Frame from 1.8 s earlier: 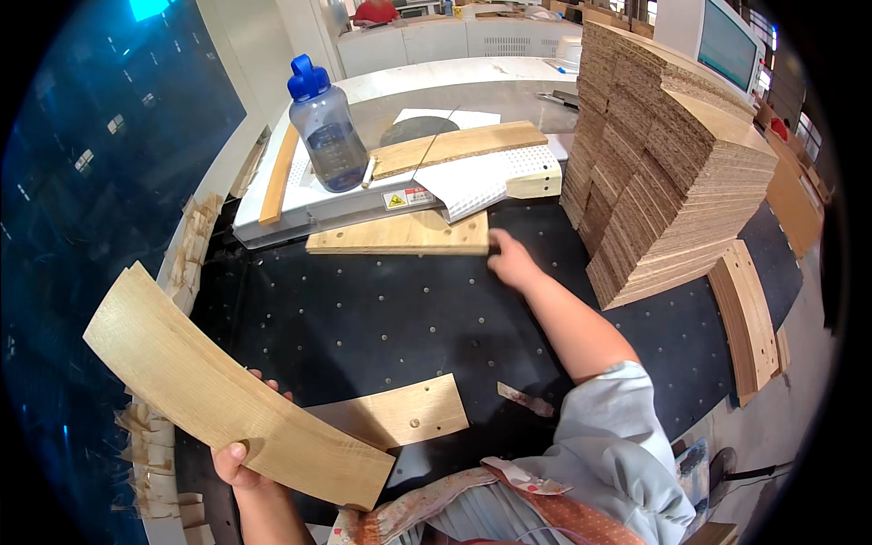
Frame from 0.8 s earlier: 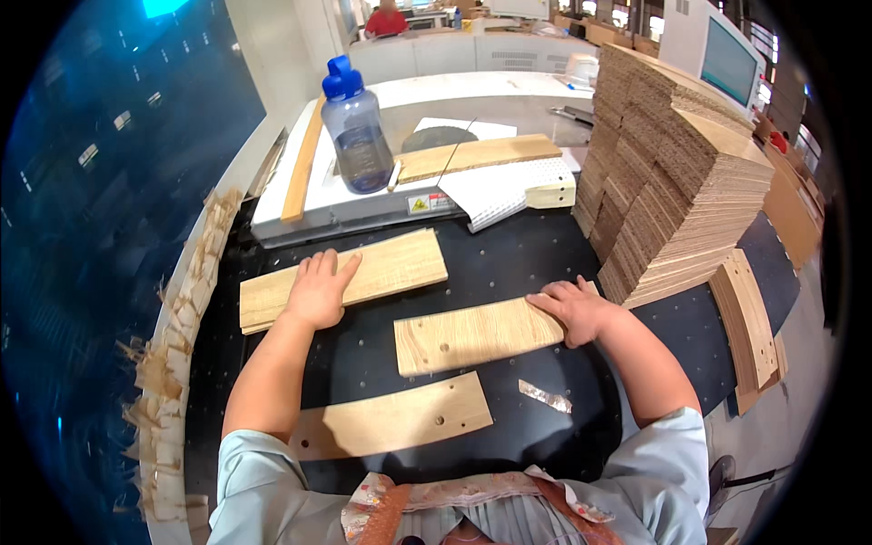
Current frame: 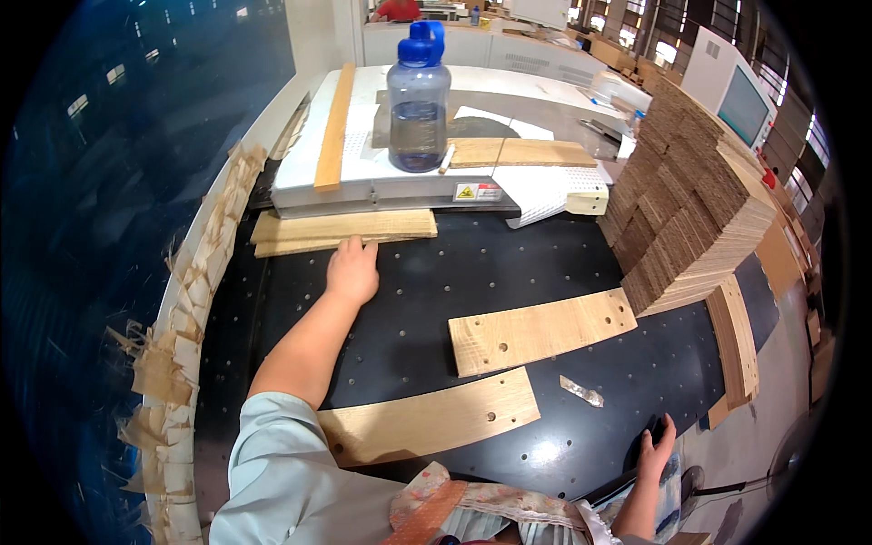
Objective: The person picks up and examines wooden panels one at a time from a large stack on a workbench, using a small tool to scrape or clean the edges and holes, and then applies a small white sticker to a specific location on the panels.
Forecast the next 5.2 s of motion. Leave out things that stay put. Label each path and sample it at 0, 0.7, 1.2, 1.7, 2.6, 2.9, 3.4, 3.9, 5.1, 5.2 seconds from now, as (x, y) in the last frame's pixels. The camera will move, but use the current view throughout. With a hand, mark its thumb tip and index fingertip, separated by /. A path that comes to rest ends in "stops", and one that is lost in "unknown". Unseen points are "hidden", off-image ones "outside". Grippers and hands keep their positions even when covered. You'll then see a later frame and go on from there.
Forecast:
bundle of plain wooden panels: (345, 229) (334, 223) (333, 226) (327, 222) (322, 214) (285, 223) stops
small stack of drilled wooden panels: (545, 331) (545, 331) (545, 331) (545, 331) (545, 331) (545, 331) (546, 308) (540, 303) stops
single drilled wooden panel: (425, 421) (425, 421) (425, 421) (425, 421) (425, 421) (425, 421) (425, 421) (425, 421) (436, 423) (452, 428)
left hand: (372, 266)/(372, 247) (353, 217)/(343, 222) (337, 219)/(331, 221) (314, 205)/(326, 207) (296, 197)/(302, 201) (468, 335)/(484, 277) (493, 324)/(506, 275) (494, 330)/(507, 284) (458, 437)/(459, 385) (473, 441)/(472, 390)
right hand: (647, 435)/(666, 415) (652, 431)/(661, 420) (651, 433)/(659, 423) (637, 427)/(648, 417) (635, 424)/(645, 415) (627, 429)/(639, 418) (620, 429)/(633, 416) (620, 433)/(628, 420) (584, 387)/(588, 382) (592, 392)/(596, 387)

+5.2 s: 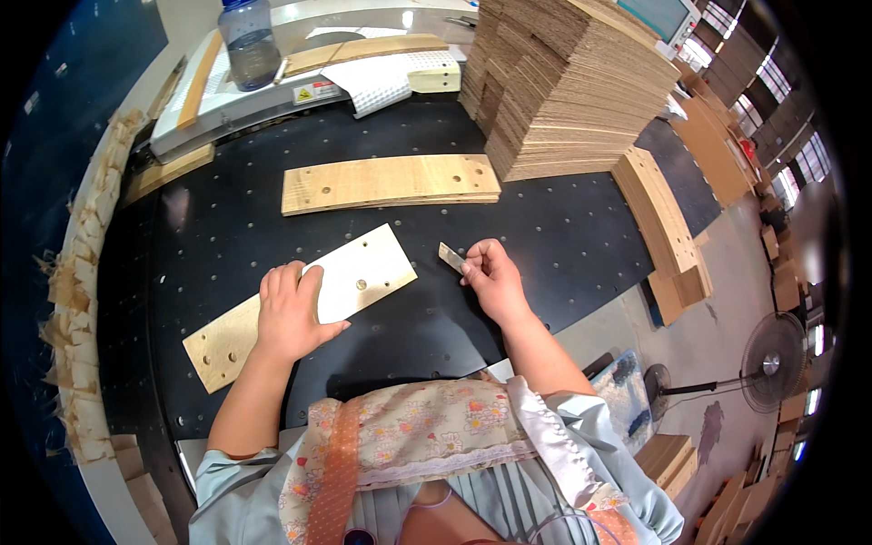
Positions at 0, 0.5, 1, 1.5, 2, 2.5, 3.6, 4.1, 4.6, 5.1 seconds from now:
single drilled wooden panel: (300, 307) (391, 319) (447, 329) (449, 326) (446, 328) (447, 327) (448, 326) (452, 325) hidden hidden
small metal scraper blade: (458, 262) (523, 299) (555, 355) (557, 354) (564, 335) (550, 339) (550, 351) (530, 353) stops
left hand: (339, 326)/(319, 269) (428, 349)/(424, 288) (467, 362)/(479, 313) (465, 371)/(486, 325) (466, 369)/(490, 326) (466, 369)/(489, 326) (463, 369)/(489, 325) (454, 365)/(483, 322) unknown
right hand: (463, 262)/(466, 257) (522, 318)/(523, 299) (550, 362)/(546, 361) (561, 358)/(565, 352) (565, 341)/(571, 341) (555, 342)/(560, 343) (535, 371)/(543, 358) (518, 368)/(518, 367) stops

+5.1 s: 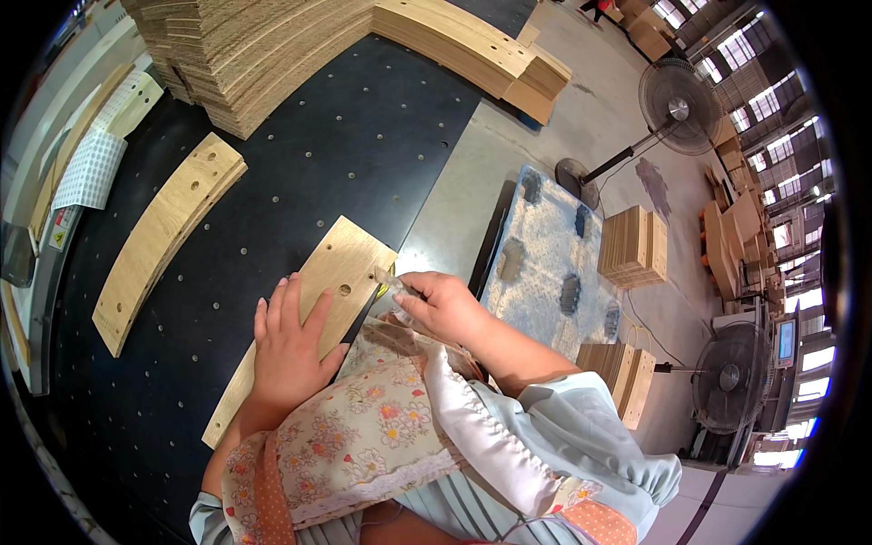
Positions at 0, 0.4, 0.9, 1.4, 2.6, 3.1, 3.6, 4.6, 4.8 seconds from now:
small metal scraper blade: (394, 281) (395, 280) (394, 279) (402, 270) (404, 267) (384, 279) (385, 236) (383, 228) (393, 222)
right hand: (400, 301)/(400, 293) (400, 298)/(401, 287) (401, 294)/(403, 287) (405, 289)/(407, 280) (409, 281)/(411, 274) (397, 284)/(398, 274) (373, 260)/(392, 242) (370, 252)/(389, 236) (384, 236)/(393, 234)

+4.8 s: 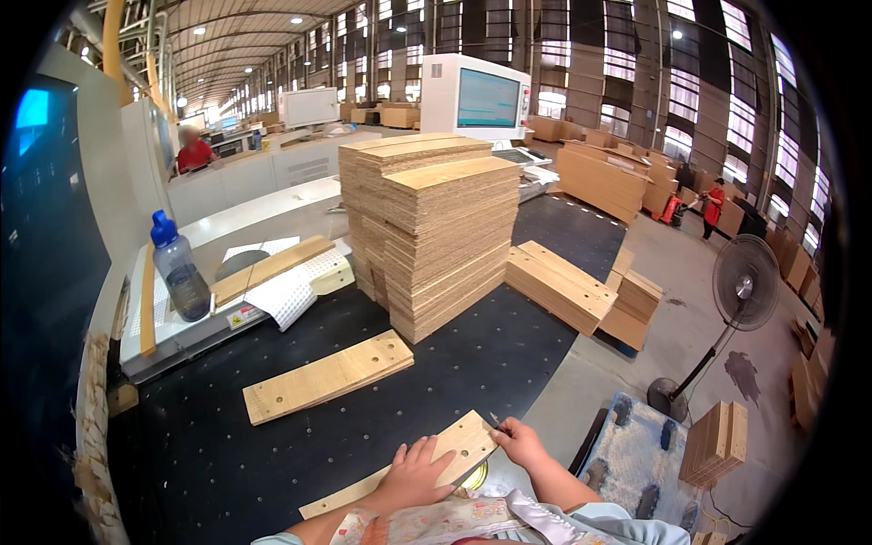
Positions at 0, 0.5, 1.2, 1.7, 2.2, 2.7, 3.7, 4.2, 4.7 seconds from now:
single drilled wooden panel: (405, 473) (407, 473) (405, 470) (412, 465) (413, 462) (415, 458) (419, 450) (419, 437) (396, 443)
small metal scraper blade: (500, 424) (515, 422) (497, 434) (495, 444) (490, 436) (493, 433) (485, 435) (507, 453) (467, 434)
right hand: (491, 432)/(498, 433) (506, 430)/(502, 431) (493, 442)/(493, 432) (494, 451)/(493, 445) (485, 440)/(481, 435) (487, 442)/(486, 431) (481, 443)/(478, 440) (502, 458)/(504, 468) (470, 446)/(466, 423)

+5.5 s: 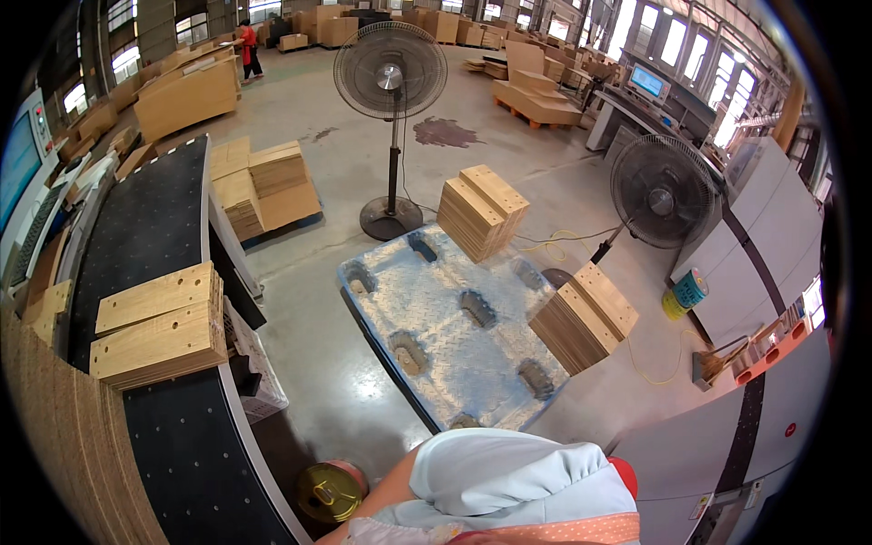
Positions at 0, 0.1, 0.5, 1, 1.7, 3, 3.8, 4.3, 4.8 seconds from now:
small metal scraper blade: hidden hidden hidden (302, 536) outside outside outside outside hidden

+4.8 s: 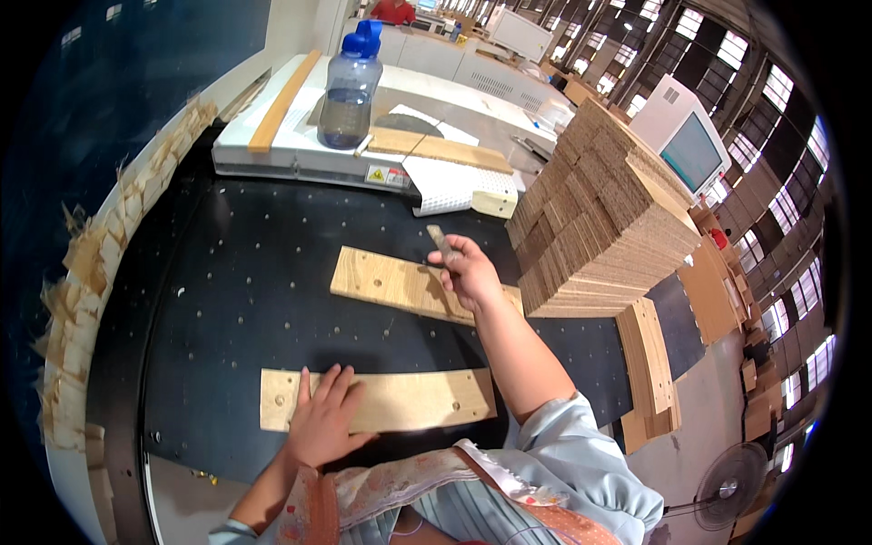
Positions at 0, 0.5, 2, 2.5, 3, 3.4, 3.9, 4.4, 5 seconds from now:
single drilled wooden panel: (379, 401) (372, 407) (399, 397) (414, 388) (486, 391) (552, 397) (593, 399) (616, 332) (620, 365)
small metal scraper blade: (441, 244) (460, 155) hidden hidden hidden hidden hidden hidden hidden
left hand: (377, 435)/(360, 386) (372, 439)/(351, 397) (396, 426)/(414, 376) (385, 413)/(412, 372) (442, 410)/(492, 372) (523, 417)/(575, 393) (567, 413)/(612, 384) (632, 333)/(611, 306) (615, 365)/(614, 358)
right hand: (446, 256)/(445, 239) (459, 153)/(473, 143) (431, 430)/(427, 384) (445, 409)/(435, 379) (505, 432)/(521, 392) (546, 453)/(581, 420) (595, 447)/(622, 424) (569, 421)/(591, 397) (578, 427)/(623, 413)

